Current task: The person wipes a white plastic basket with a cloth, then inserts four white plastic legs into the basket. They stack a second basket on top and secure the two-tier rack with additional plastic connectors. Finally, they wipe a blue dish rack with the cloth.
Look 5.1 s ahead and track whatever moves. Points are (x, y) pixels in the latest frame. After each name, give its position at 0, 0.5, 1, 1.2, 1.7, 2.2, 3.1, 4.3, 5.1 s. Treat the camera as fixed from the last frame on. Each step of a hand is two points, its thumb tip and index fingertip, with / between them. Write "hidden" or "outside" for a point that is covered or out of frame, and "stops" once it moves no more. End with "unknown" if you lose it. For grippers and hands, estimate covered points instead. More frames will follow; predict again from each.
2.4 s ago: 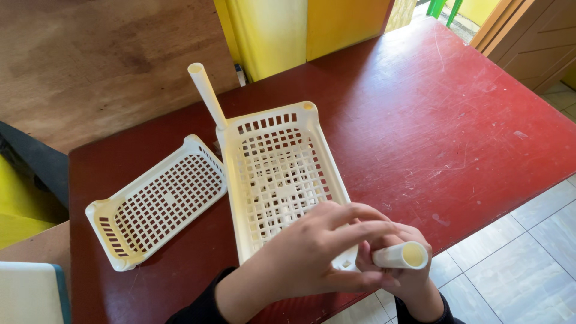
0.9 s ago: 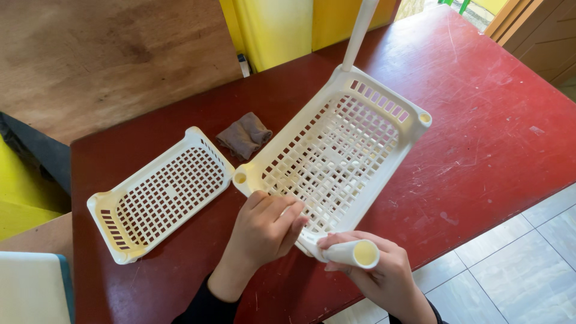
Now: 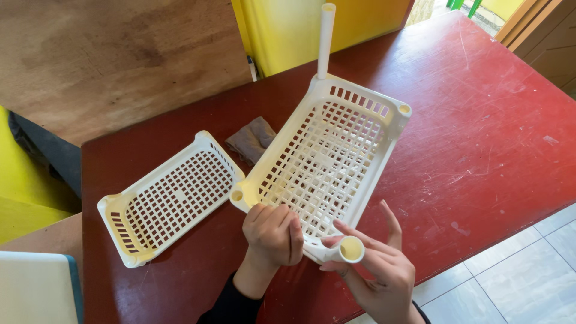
white two-tier plastic basket rack: (322, 167) (322, 168) (326, 168) (326, 168) (325, 169) (325, 170) (329, 168) (334, 169) (336, 167)
left hand: (296, 218)/(292, 223) (294, 214)/(290, 224) (294, 211)/(289, 221) (292, 210)/(289, 219) (291, 210)/(288, 219) (282, 219)/(288, 212) (308, 211)/(307, 206) (240, 192)/(235, 173) (245, 183)/(245, 164)
right hand: (327, 260)/(334, 260) (332, 260)/(333, 238) (325, 268)/(323, 231) (323, 260)/(324, 239) (325, 258)/(321, 232) (353, 258)/(370, 221) (331, 202)/(336, 183) (357, 186)/(341, 182) (366, 185)/(339, 185)

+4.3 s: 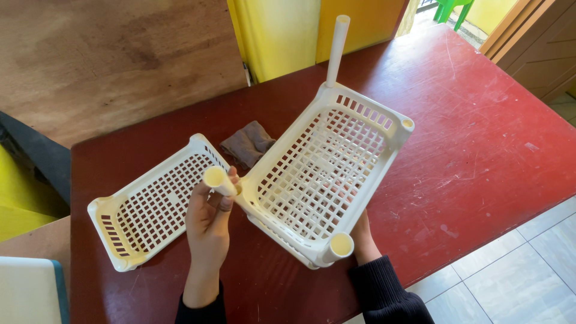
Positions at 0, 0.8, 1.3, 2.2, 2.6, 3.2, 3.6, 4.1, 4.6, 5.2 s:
white two-tier plastic basket rack: (322, 173) (324, 170) (322, 169) (325, 168) (320, 171) (317, 176) (313, 175) (312, 176) (313, 173) (298, 166)
white plastic tube leg: (222, 183) (225, 171) (233, 158) (226, 158) (217, 158) (211, 170) (219, 169) (211, 174) (203, 93) (203, 93)
left hand: (228, 196)/(223, 177) (233, 187)/(233, 168) (233, 178)/(242, 167) (239, 161)/(247, 166) (235, 155)/(233, 180) (229, 171)/(219, 190) (224, 168)/(229, 173) (220, 182)/(218, 194) (329, 260)/(282, 237) (248, 207)/(222, 179)
right hand: (344, 189)/(329, 185) (353, 188)/(327, 188) (355, 185)/(331, 184) (350, 184)/(334, 179) (330, 191)/(324, 184) (325, 204)/(333, 182) (322, 205)/(325, 188) (320, 206)/(327, 185) (320, 208)/(320, 195) (356, 229)/(370, 223)

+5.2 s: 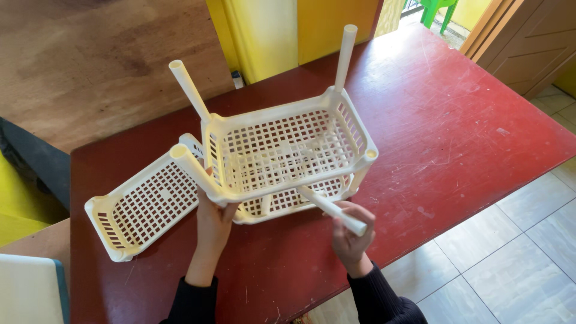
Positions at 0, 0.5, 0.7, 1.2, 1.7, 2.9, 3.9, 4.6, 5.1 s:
white two-tier plastic basket rack: (284, 157) (276, 163) (275, 163) (273, 161) (272, 161) (273, 164) (273, 169) stops
white plastic tube leg: (333, 211) (405, 184) (395, 177) (380, 155) (356, 152) (376, 158) (370, 171) (369, 171) (372, 168)
left hand: (237, 198)/(211, 172) (215, 193)/(195, 169) (214, 193)/(195, 169) (212, 192)/(194, 168) (208, 190)/(191, 169) (210, 195)/(189, 174) (209, 201)/(190, 178) (206, 199)/(186, 178) (210, 203)/(189, 180)
right hand: (338, 213)/(350, 206) (419, 175)/(435, 173) (401, 163)/(414, 157) (370, 133)/(383, 130) (339, 139)/(357, 154) (368, 144)/(368, 156) (363, 181)/(359, 157) (365, 182)/(363, 163) (362, 183)/(373, 160)

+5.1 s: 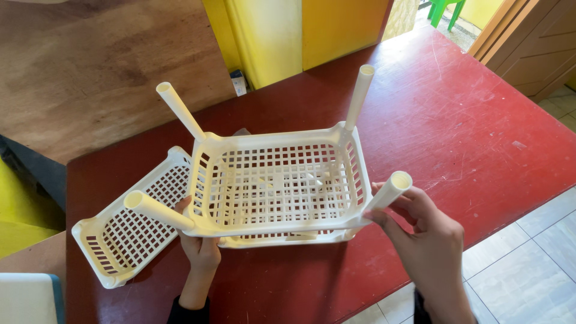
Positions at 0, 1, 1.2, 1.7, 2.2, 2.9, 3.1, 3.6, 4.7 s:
white two-tier plastic basket rack: (275, 186) (273, 186) (272, 185) (273, 187) (276, 187) (280, 185) (282, 189) (284, 192) (290, 223)
white plastic tube leg: (384, 196) (380, 189) (377, 189) (381, 192) (384, 188) (397, 191) stops
left hand: (211, 223)/(189, 199) (207, 225)/(184, 203) (208, 224)/(183, 202) (208, 225)/(186, 205) (211, 226)/(186, 205) (213, 241)/(182, 209) (189, 254)/(182, 228) (165, 251)/(161, 242) (244, 299)/(234, 279)
right hand: (372, 210)/(384, 185) (374, 198)/(386, 177) (365, 196)/(386, 179) (366, 197)/(386, 177) (373, 201)/(386, 171) (301, 231)/(325, 206) (265, 245)/(270, 220) (273, 240)/(276, 232) (285, 272)/(278, 277)

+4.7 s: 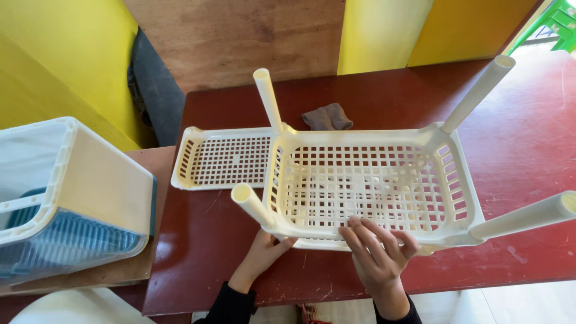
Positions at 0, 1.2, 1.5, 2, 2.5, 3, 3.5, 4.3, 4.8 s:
white two-tier plastic basket rack: (364, 189) (231, 285) (238, 277) (231, 247) (212, 233) (223, 231) (218, 233) (198, 244) (199, 250)
white perforated plastic basket: (229, 160) (229, 160) (229, 160) (229, 160) (229, 160) (229, 160) (253, 154) (305, 150) (329, 126)
left hand: (295, 238)/(290, 220) outside outside (188, 314)/(181, 302) (170, 286)/(158, 281) (170, 283)/(159, 276) (167, 285)/(159, 277) (164, 287)/(114, 294) (161, 295)/(103, 309)
right hand: (350, 226)/(343, 227) outside (308, 308)/(314, 289) (303, 273)/(308, 262) (308, 218)/(306, 201) (278, 206)/(272, 188) (294, 193)/(292, 184) (355, 202)/(348, 197) (371, 207)/(372, 200)

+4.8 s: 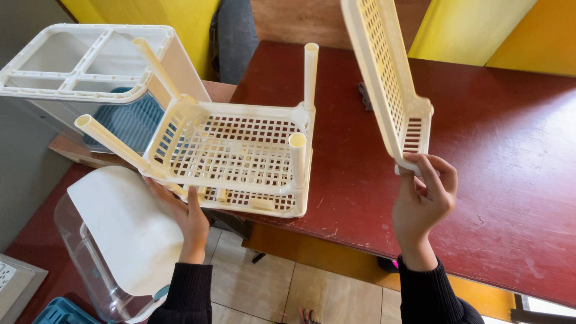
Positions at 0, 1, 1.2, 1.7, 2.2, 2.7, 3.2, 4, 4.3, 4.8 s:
white two-tier plastic basket rack: (234, 155) (237, 181) stops
white perforated plastic basket: (387, 76) (230, 111) (229, 112) (259, 116) (263, 110) (250, 96) (242, 91) (243, 87) (240, 87) (245, 85)
white plastic tube leg: (113, 144) (113, 144) (113, 144) (113, 144) (113, 144) (113, 144) (113, 144) (137, 143) (142, 147) (142, 139)
white plastic tube leg: (298, 162) (298, 162) (298, 162) (298, 162) (298, 162) (298, 162) (298, 162) (335, 182) (330, 176) (334, 170)
left hand: (191, 186)/(146, 178) (50, 135)/(42, 101) (67, 135)/(84, 105) (160, 157)/(116, 104) (157, 145)/(115, 98) (101, 117)/(100, 82) (98, 118)/(86, 84) (105, 117)/(84, 88) (109, 115)/(92, 89) (114, 114)/(96, 82)
right hand: (404, 161)/(408, 152) (319, 148)/(310, 140) (320, 155)/(311, 134) (318, 150)/(337, 138) (369, 155)/(386, 151) (336, 162)/(357, 158) (325, 153)/(344, 151) (323, 175)/(369, 140) (322, 156)/(359, 133) (309, 155)/(362, 134)

